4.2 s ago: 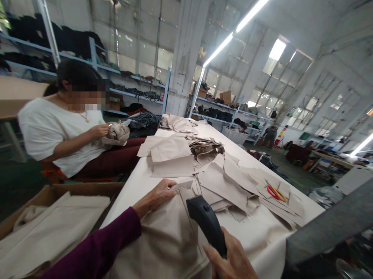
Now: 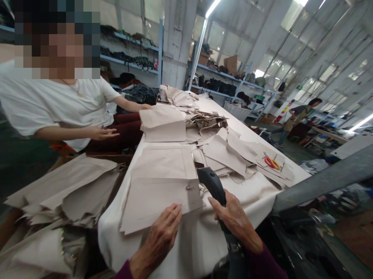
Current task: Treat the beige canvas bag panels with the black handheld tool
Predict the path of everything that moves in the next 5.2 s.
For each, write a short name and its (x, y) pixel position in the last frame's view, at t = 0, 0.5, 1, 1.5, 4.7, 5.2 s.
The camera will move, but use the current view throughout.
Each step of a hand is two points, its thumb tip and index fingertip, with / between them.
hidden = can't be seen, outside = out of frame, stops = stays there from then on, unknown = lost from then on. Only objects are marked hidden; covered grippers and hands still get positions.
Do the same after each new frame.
black handheld tool: (212, 184) (202, 193) (221, 199) (232, 209) hidden (256, 238)
beige canvas bag panel: (161, 184) (160, 185) (164, 179) (162, 171) (164, 122) (164, 122)
beige canvas bag panel: (226, 153) (226, 153) (226, 153) (226, 153) (227, 153) (202, 164)
left hand: (173, 223)/(187, 211) (172, 225)/(186, 212) (168, 186)/(170, 184) (177, 201)/(184, 197) (218, 137)/(214, 141) (187, 183)/(196, 181)
right hand: (210, 197)/(214, 203) (202, 207)/(206, 212) (221, 214)/(223, 219) (233, 229)/(233, 227) unknown

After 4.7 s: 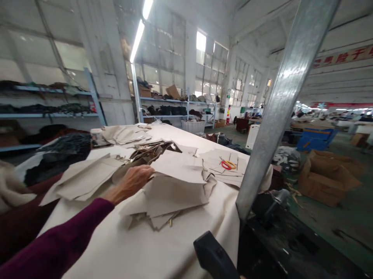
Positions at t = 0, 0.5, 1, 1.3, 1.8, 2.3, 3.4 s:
black handheld tool: hidden outside outside (185, 258) (184, 248) (202, 231) outside
beige canvas bag panel: (174, 182) (144, 218) (135, 257) (119, 278) outside outside (89, 271)
left hand: (150, 172)/(150, 178) (120, 265)/(137, 249) (164, 232)/(174, 217) (162, 239)/(170, 215) (154, 242)/(162, 218) outside outside/(145, 275)

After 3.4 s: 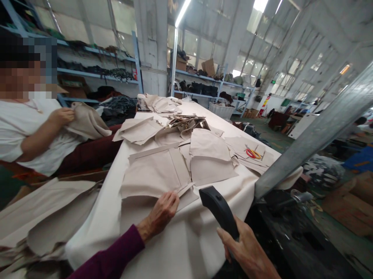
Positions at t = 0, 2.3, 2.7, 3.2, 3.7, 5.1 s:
black handheld tool: (220, 210) (193, 194) (198, 183) (196, 184) (222, 198) (186, 186)
beige canvas bag panel: (156, 180) (149, 213) (155, 230) (150, 240) (133, 148) (143, 191)
left hand: (173, 203)/(180, 198) (157, 171)/(162, 171) (155, 194)/(159, 187) (159, 194)/(159, 201) (163, 146)/(169, 146) (149, 189)/(155, 190)
right hand: (218, 225)/(221, 229) (194, 216)/(195, 207) (195, 198)/(199, 202) (195, 201)/(199, 207) (220, 215)/(222, 222) (189, 195)/(193, 199)

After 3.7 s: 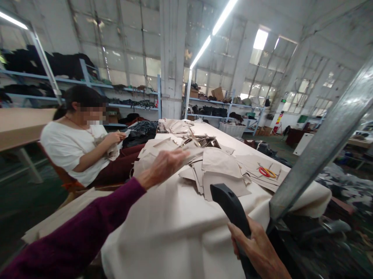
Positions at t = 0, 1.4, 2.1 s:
black handheld tool: (231, 206) (200, 197) (218, 205)
beige canvas bag panel: (163, 161) (163, 200) (154, 188)
left hand: (183, 161)/(187, 161) (168, 199)/(173, 200) (175, 200)/(182, 197)
right hand: (229, 220)/(232, 229) (202, 205)/(206, 210) (216, 216)/(220, 222)

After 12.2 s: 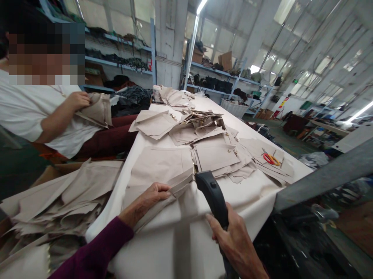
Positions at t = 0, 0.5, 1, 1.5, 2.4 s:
black handheld tool: (213, 195) (196, 200) (207, 194) (238, 223) (220, 204)
beige canvas bag panel: (160, 178) (159, 182) (159, 182) (161, 192) (161, 190)
left hand: (174, 196)/(178, 196) (171, 195)/(175, 194) (172, 198)/(176, 198) (181, 220)/(184, 221) (180, 198)/(180, 189)
right hand: (209, 215)/(213, 216) (194, 221)/(198, 218) (204, 210)/(208, 212) (238, 246)/(238, 247) (218, 219)/(220, 221)

